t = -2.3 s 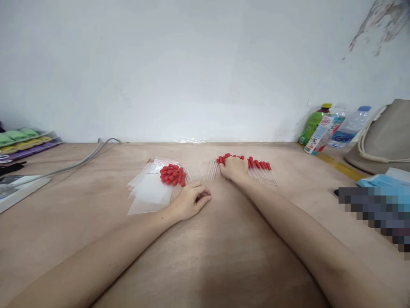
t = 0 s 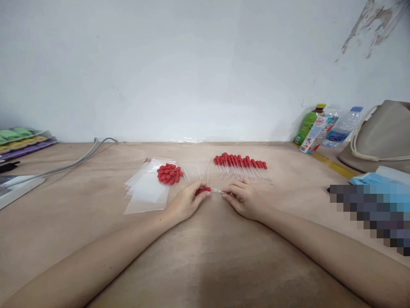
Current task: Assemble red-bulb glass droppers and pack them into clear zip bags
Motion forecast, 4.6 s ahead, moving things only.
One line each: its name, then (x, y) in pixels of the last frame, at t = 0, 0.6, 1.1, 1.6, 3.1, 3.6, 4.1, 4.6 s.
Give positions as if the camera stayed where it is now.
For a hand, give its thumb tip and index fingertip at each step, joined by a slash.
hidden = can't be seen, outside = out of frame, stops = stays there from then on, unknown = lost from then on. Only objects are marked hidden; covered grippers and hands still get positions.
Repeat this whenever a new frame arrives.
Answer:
red rubber bulb: (204, 189) (205, 197) (205, 199) (204, 200) hidden hidden hidden hidden
clear glass dropper tube: hidden hidden hidden hidden (209, 174) (220, 184) (226, 189) (228, 184)
red rubber bulb: hidden hidden hidden hidden hidden hidden (199, 176) (209, 195)
left hand: (208, 191)/(209, 190) (211, 200)/(214, 188) (212, 203)/(216, 187) (212, 203)/(216, 185) (208, 197)/(206, 198) (183, 174)/(181, 173) (195, 180)/(198, 177) (215, 198)/(211, 188)
right hand: (226, 195)/(223, 195) (226, 196)/(220, 197) (223, 197)/(222, 202) (219, 198)/(220, 204) (211, 171)/(214, 173) (225, 186)/(226, 187) (228, 189)/(229, 191) (232, 185)/(231, 187)

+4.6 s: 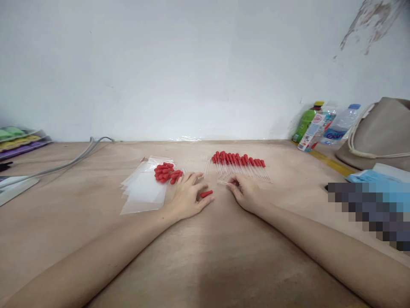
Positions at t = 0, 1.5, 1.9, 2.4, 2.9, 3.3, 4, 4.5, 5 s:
clear glass dropper tube: (226, 183) (220, 190) (219, 190) (218, 194) (218, 195) (227, 187) hidden hidden hidden
red rubber bulb: (206, 194) (206, 189) (203, 190) (203, 194) (203, 195) (214, 188) hidden hidden hidden
left hand: (212, 197)/(209, 187) (209, 191)/(211, 191) (208, 194)/(210, 189) (209, 197)/(211, 188) (209, 198)/(212, 187) (208, 197)/(208, 179) (210, 197)/(214, 193) (209, 196)/(213, 195) (184, 175)/(177, 174)
right hand: (230, 184)/(229, 186) (225, 191)/(217, 190) (226, 192)/(221, 191) (223, 194)/(221, 197) (219, 193)/(222, 201) (229, 186)/(229, 191) (242, 161)/(248, 167) (210, 164)/(212, 164) (207, 164)/(209, 167)

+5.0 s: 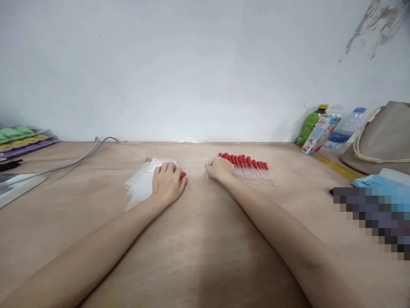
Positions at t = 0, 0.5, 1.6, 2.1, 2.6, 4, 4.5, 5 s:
clear glass dropper tube: (208, 174) (235, 182) (223, 192) (222, 195) (222, 197) (267, 172) hidden hidden
red rubber bulb: hidden (196, 179) (208, 191) (209, 195) (207, 197) (261, 163) hidden hidden
left hand: (187, 176)/(179, 174) (197, 183)/(195, 182) (211, 194)/(215, 193) (211, 197)/(214, 197) (213, 200)/(215, 187) (211, 200)/(216, 191) (213, 199)/(217, 194) (191, 178)/(191, 176)
right hand: (210, 166)/(211, 169) (239, 183)/(238, 183) (231, 194)/(227, 195) (230, 196)/(225, 197) (229, 196)/(225, 200) (257, 165)/(262, 172) (235, 166)/(236, 171) (210, 172)/(213, 175)

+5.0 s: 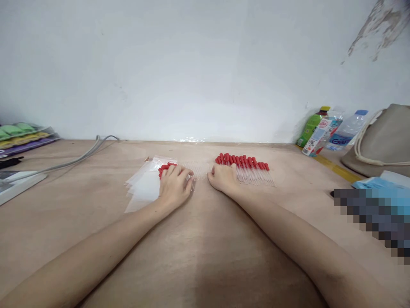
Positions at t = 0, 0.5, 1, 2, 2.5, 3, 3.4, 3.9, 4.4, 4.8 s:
clear glass dropper tube: (208, 175) (224, 189) (228, 192) (224, 197) (224, 194) (224, 196) (223, 198) (229, 196) (270, 170) (268, 173)
red rubber bulb: hidden hidden (205, 191) (210, 196) (209, 193) (209, 196) (209, 198) (215, 197) (262, 160) (260, 163)
left hand: (192, 178)/(192, 176) (183, 176)/(186, 173) (210, 193)/(209, 193) (214, 198)/(218, 188) (214, 198)/(215, 181) (215, 200)/(217, 182) (214, 202)/(217, 181) (215, 201)/(217, 183) (215, 201)/(219, 196) (215, 200)/(220, 196)
right hand: (211, 172)/(214, 175) (232, 193)/(234, 196) (231, 193)/(229, 195) (229, 197)/(225, 200) (229, 196)/(226, 196) (229, 198)/(227, 200) (225, 197)/(225, 203) (229, 195)/(229, 198) (266, 166)/(270, 172) (264, 165)/(266, 168)

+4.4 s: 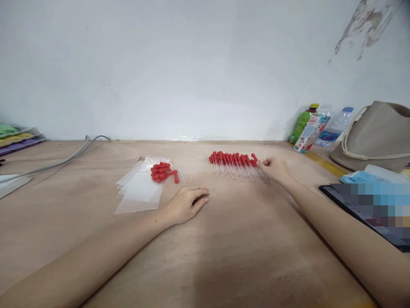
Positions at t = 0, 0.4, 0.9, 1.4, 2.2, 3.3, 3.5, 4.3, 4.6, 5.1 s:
clear glass dropper tube: hidden hidden hidden hidden (216, 196) (213, 197) (213, 198) (213, 197) (222, 189) (263, 163)
red rubber bulb: hidden hidden hidden hidden (196, 190) (198, 198) (198, 199) (198, 198) (208, 187) (255, 153)
left hand: (207, 199)/(212, 195) (207, 199)/(213, 195) (188, 179)/(188, 176) (178, 178)/(177, 177) (200, 191)/(199, 190) (202, 201)/(205, 192) (205, 203)/(208, 192) (206, 201)/(210, 187) (199, 194)/(201, 185) (196, 191)/(197, 184)
right hand: (258, 163)/(263, 169) (256, 162)/(258, 166) (205, 163)/(207, 165) (204, 163)/(206, 163) (218, 197)/(218, 199) (217, 198)/(217, 200) (218, 197)/(218, 200) (210, 195)/(211, 204) (223, 190)/(219, 193) (259, 159)/(262, 165)

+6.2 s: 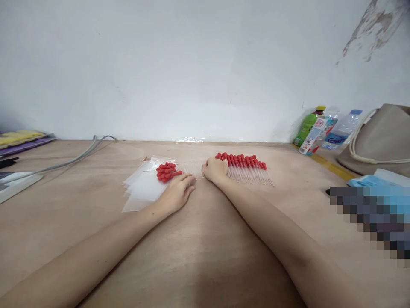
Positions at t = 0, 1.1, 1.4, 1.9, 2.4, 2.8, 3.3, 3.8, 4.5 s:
clear glass dropper tube: hidden (221, 186) (218, 186) (220, 185) (216, 187) (215, 186) (216, 192) stops
red rubber bulb: hidden hidden (173, 164) (198, 181) (201, 187) (201, 185) (201, 190) stops
left hand: (194, 186)/(197, 180) (173, 163)/(176, 161) (173, 165)/(178, 161) (197, 182)/(201, 174) (205, 189)/(201, 182) (204, 188)/(204, 184) (206, 192)/(207, 191) (207, 196)/(210, 195) (207, 196)/(209, 185)
right hand: (205, 164)/(207, 167) (226, 191)/(228, 191) (221, 188)/(221, 192) (224, 187)/(222, 187) (221, 190)/(215, 187) (220, 191)/(215, 188) (220, 194)/(213, 191) (220, 194)/(213, 194) (221, 193)/(219, 196)

